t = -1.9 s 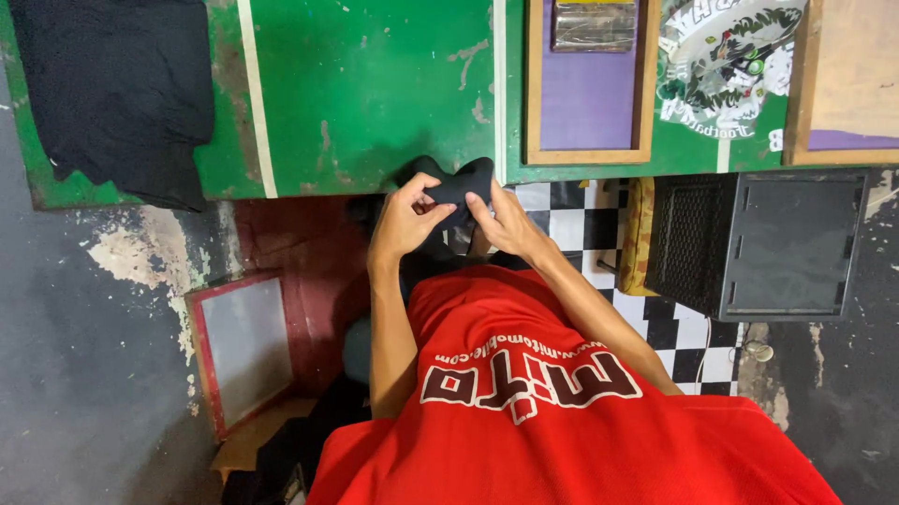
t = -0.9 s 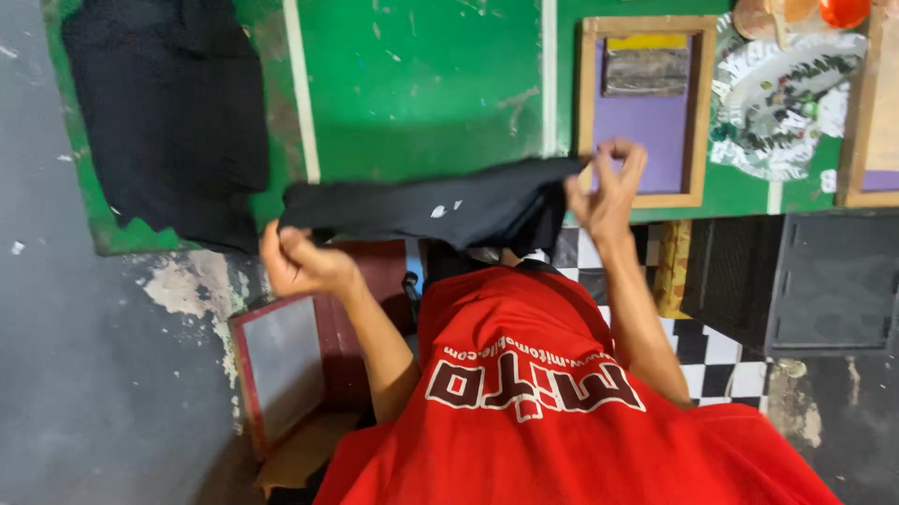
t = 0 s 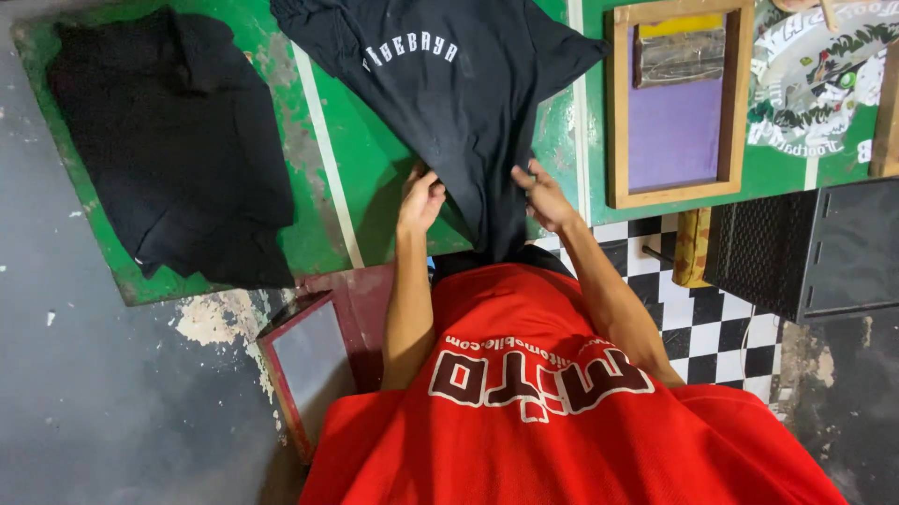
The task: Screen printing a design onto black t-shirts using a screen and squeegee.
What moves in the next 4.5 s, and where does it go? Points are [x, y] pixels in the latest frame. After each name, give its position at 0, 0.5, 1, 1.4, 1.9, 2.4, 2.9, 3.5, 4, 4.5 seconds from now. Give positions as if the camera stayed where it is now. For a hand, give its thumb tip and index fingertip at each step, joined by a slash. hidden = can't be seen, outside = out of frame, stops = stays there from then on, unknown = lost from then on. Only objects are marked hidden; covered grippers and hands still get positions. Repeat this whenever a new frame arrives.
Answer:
black t-shirt with white arched lettering: [452, 95] [442, 105] [445, 127] [452, 121] [451, 124] [450, 143] [473, 173] [480, 190] [479, 167] [474, 170]
left hand: [435, 170]/[430, 158] [464, 175]/[457, 157] [420, 196]/[404, 192] [390, 201]/[356, 199] [402, 199]/[384, 178] [409, 174]/[391, 163] [375, 116]/[361, 106] [371, 140]/[357, 127] [404, 167]/[391, 141] [352, 162]/[345, 134]
right hand: [519, 168]/[528, 164] [507, 171]/[504, 165] [517, 167]/[505, 178] [537, 168]/[546, 162] [522, 188]/[540, 165] [512, 179]/[523, 174] [539, 127]/[549, 117] [575, 133]/[579, 114] [533, 161]/[561, 128] [522, 129]/[535, 115]

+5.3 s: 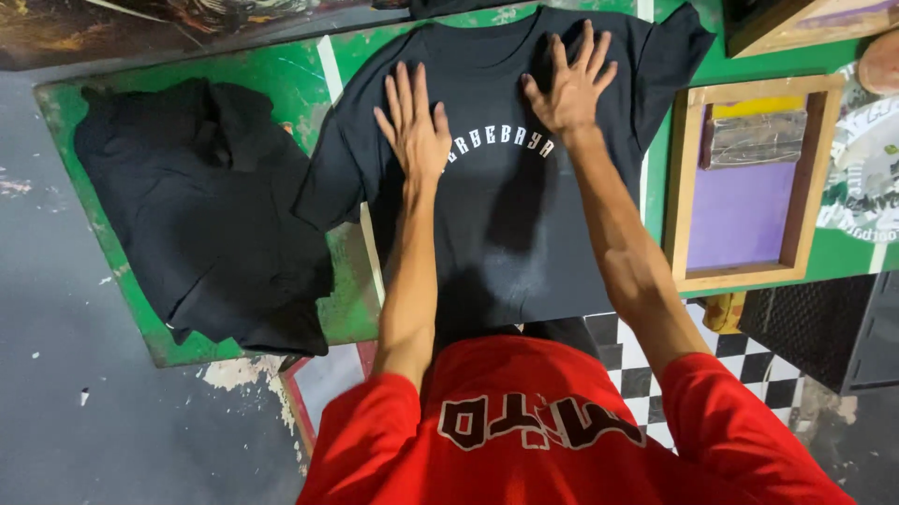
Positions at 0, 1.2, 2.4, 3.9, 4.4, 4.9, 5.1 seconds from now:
black t-shirt with white arched lettering: [506, 171] [476, 170] [471, 176] [473, 145] [462, 133] [438, 139] [448, 141]
left hand: [437, 111]/[416, 75] [387, 237]/[380, 237] [381, 271]/[361, 265] [388, 285]/[393, 288] [397, 283]/[398, 283] [355, 272]/[340, 264] [363, 218]/[352, 205]
right hand: [522, 81]/[548, 43] [381, 56]/[412, 22] unknown

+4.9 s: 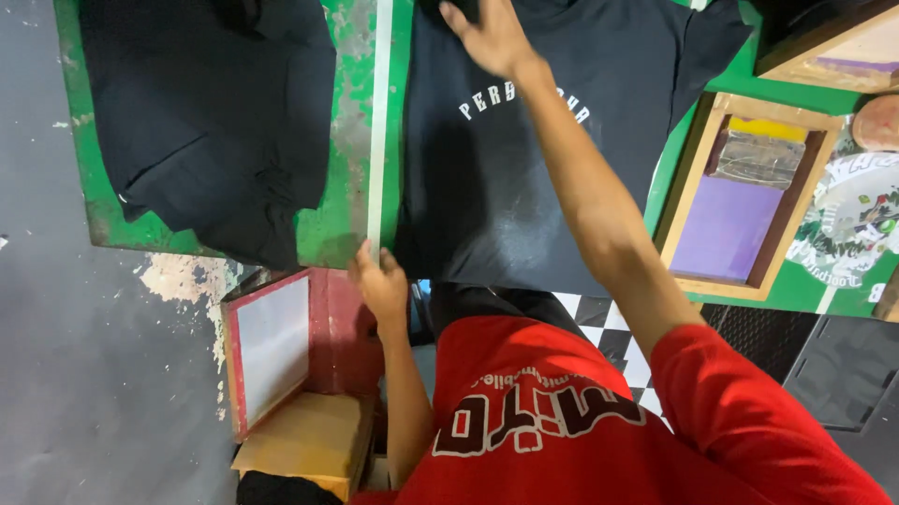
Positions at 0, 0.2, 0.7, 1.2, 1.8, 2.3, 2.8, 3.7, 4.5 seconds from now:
black t-shirt with white arched lettering: [527, 143] [541, 148] [554, 182] [567, 191] [579, 216] [590, 188] [596, 197] [532, 216] [522, 213]
left hand: [383, 252]/[369, 240] [419, 199]/[413, 183] [497, 108]/[484, 72] [500, 113]/[484, 74] [652, 91]/[681, 67] [691, 44]/[676, 42] [681, 49]/[693, 26] [421, 298]/[409, 299] [464, 240]/[456, 220]
right hand: [454, 25]/outside [517, 128]/[538, 102] [543, 252]/[588, 208] [545, 259]/[595, 217] [618, 340]/[619, 337] [608, 338]/[611, 338] [609, 338]/[618, 331] [594, 328]/[601, 328] [562, 268]/[595, 250]

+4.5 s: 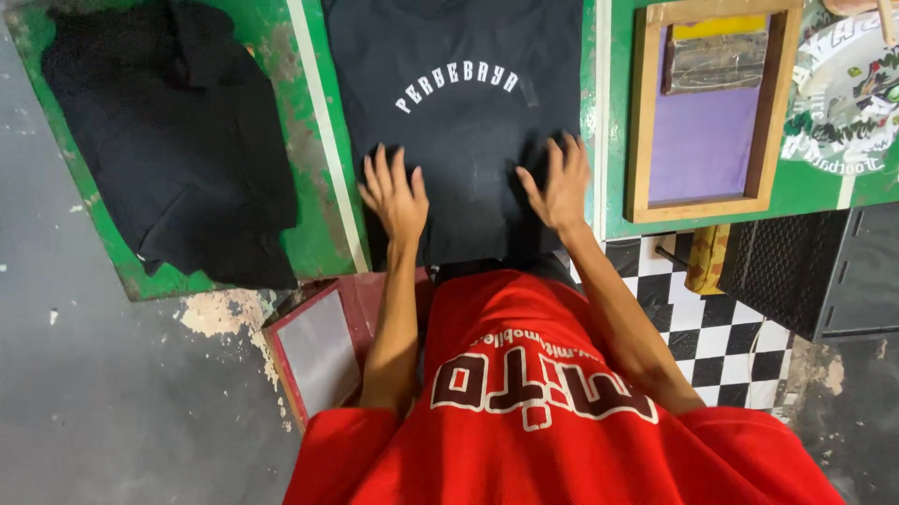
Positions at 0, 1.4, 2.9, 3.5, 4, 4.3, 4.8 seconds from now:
black t-shirt with white arched lettering: [461, 123] [471, 118] [535, 108] stops
small wooden screen frame with purple mesh: [711, 109] [711, 109] [624, 128] [606, 125] [565, 125] [533, 121] [531, 117]
squeegee with yellow blade: [715, 55] [715, 55] [627, 76] [607, 70] [565, 71] [532, 71] [533, 69]
left hand: [415, 169]/[399, 150] [439, 167]/[423, 136] [580, 154]/[554, 136] [557, 147]/[538, 133] [512, 154]/[491, 139] [482, 146]/[465, 136] [483, 141]/[469, 135]
right hand: [519, 168]/[547, 139] [503, 207]/[534, 150] [687, 162]/[708, 130] [668, 156]/[687, 122] [626, 163]/[647, 128] [592, 156]/[609, 123] [590, 150]/[607, 121]

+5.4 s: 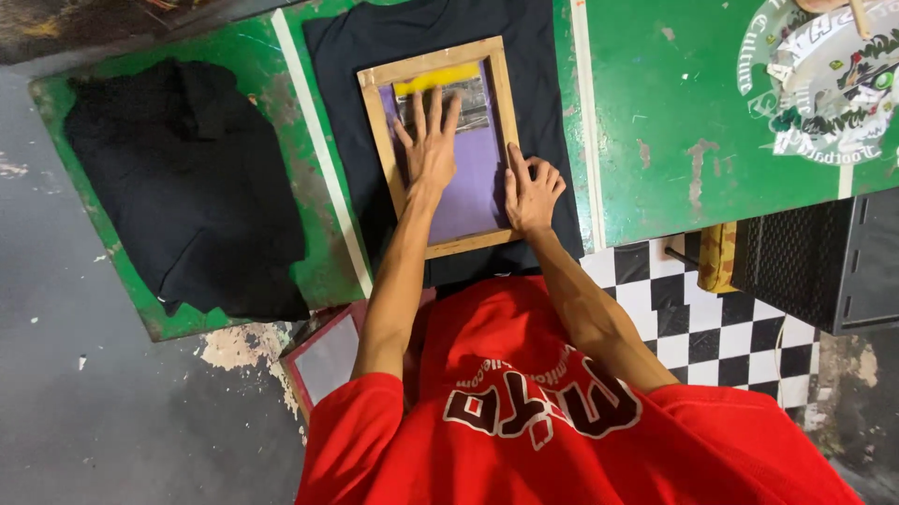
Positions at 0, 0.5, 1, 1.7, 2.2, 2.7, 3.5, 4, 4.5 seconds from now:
small wooden screen frame with purple mesh: [445, 147] [440, 142] [438, 147] [434, 153] stops
squeegee with yellow blade: [441, 98] [435, 98] [447, 206] [442, 192] [431, 141] [436, 164] [430, 114] [444, 220] [427, 114]
left hand: [439, 153]/[453, 96] [435, 126]/[443, 84] [451, 231]/[451, 183] [443, 203]/[452, 168] [435, 169]/[440, 124] [437, 181]/[445, 143] [430, 138]/[439, 98] [452, 244]/[451, 199] [432, 144]/[436, 102]

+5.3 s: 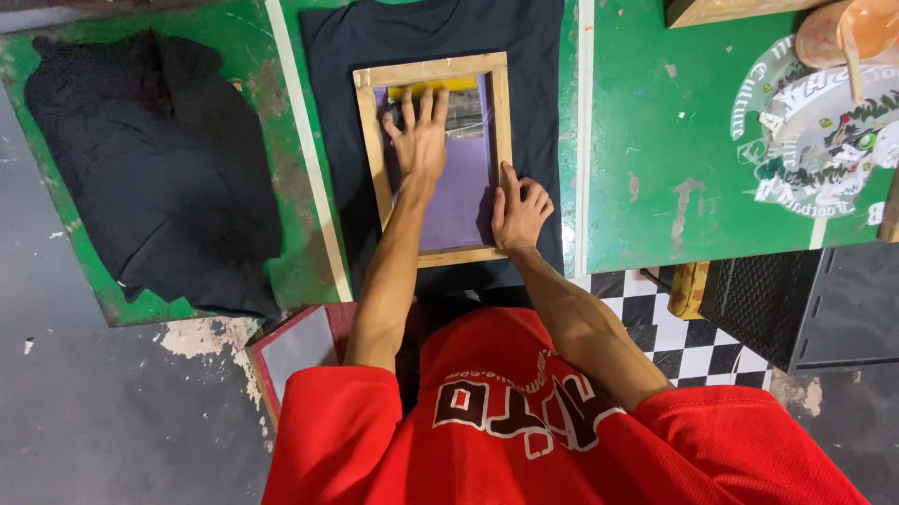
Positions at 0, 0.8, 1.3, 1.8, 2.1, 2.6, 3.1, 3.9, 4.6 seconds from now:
small wooden screen frame with purple mesh: [435, 159] [427, 156] [421, 182] [416, 179] [414, 173] [416, 151] [421, 134] [410, 141] [414, 138]
squeegee with yellow blade: [434, 109] [423, 114] [417, 127] [408, 121] [407, 115] [410, 100] [418, 88] [413, 95] [416, 162]
left hand: [430, 138]/[445, 91] [422, 253]/[422, 235] [407, 272]/[407, 250] [401, 268]/[400, 243] [401, 258]/[401, 236] [404, 249]/[406, 229] [412, 235]/[413, 214] [416, 124]/[428, 79] [423, 191]/[427, 144]
right hand: [499, 190]/[505, 164] [464, 267]/[475, 227] [474, 272]/[483, 248] [472, 264]/[481, 240] [471, 258]/[481, 234] [472, 249]/[482, 227] [472, 230]/[485, 207] [477, 184]/[484, 156] [479, 180]/[483, 152]

